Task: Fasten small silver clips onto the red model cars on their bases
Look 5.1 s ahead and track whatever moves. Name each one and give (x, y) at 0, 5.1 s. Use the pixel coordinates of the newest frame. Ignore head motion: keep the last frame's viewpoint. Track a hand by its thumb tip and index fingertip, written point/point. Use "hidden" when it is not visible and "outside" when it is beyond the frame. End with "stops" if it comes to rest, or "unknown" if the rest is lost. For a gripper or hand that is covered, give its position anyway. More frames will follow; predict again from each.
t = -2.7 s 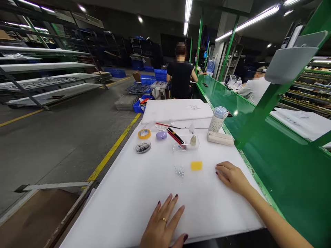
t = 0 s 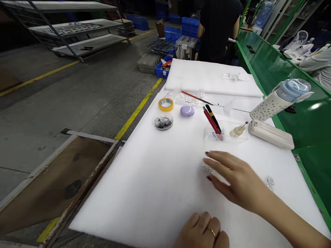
left hand: (207, 229)/(216, 246) outside/(228, 213)

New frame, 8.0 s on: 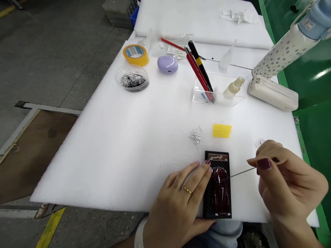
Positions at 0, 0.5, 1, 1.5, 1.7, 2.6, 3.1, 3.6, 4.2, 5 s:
red model car on black base: (218, 185) (218, 184) (219, 185) (222, 189) (222, 189) (233, 189) stops
thin glue applicator needle: (249, 169) (243, 167) (247, 118) (250, 77) stops
small silver clip: hidden hidden hidden hidden hidden hidden hidden (264, 199) (262, 229) hidden
left hand: (224, 215)/(211, 170) (222, 212)/(210, 170) (222, 215)/(211, 172) (221, 214)/(212, 172) (219, 211)/(212, 172) (214, 206)/(229, 208) (207, 198)/(221, 202) (234, 209)/(248, 214) (250, 224)/(266, 236) (215, 131)/(216, 130)
right hand: (256, 161)/(258, 174) (244, 157)/(250, 172) unknown

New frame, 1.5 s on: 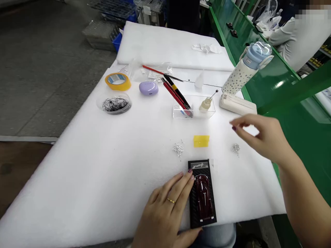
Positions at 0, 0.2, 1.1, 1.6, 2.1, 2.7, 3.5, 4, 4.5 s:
small silver clip: hidden hidden hidden hidden (233, 193) (229, 217) hidden hidden hidden
left hand: (204, 218)/(194, 179) (202, 215)/(194, 179) (195, 211)/(207, 209) (190, 205)/(202, 205) (210, 209)/(220, 209) (221, 217)/(232, 223) (195, 141)/(196, 140) stops
right hand: (234, 127)/(229, 124) (246, 155)/(244, 155) (235, 162)/(234, 167) (235, 167)/(230, 164) (236, 192)/(234, 192) (234, 212)/(235, 221) (227, 183)/(224, 178) (227, 186)/(223, 182) (226, 185)/(222, 182)

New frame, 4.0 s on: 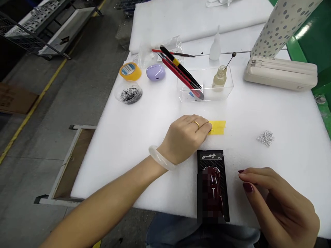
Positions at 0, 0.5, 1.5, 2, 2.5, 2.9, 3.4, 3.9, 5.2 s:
left hand: (206, 129)/(208, 127) (206, 127)/(208, 127) (197, 185)/(202, 178) (195, 185)/(203, 178) (195, 186)/(203, 178) (195, 185)/(203, 178) (196, 185)/(202, 178) (192, 190)/(197, 178) outside
right hand: (247, 187)/(240, 182) (246, 186)/(239, 182) (219, 215)/(222, 177) (218, 216)/(221, 177) (218, 216)/(220, 176) (217, 213)/(220, 174) (218, 215)/(221, 176) (283, 174)/(279, 166) unknown

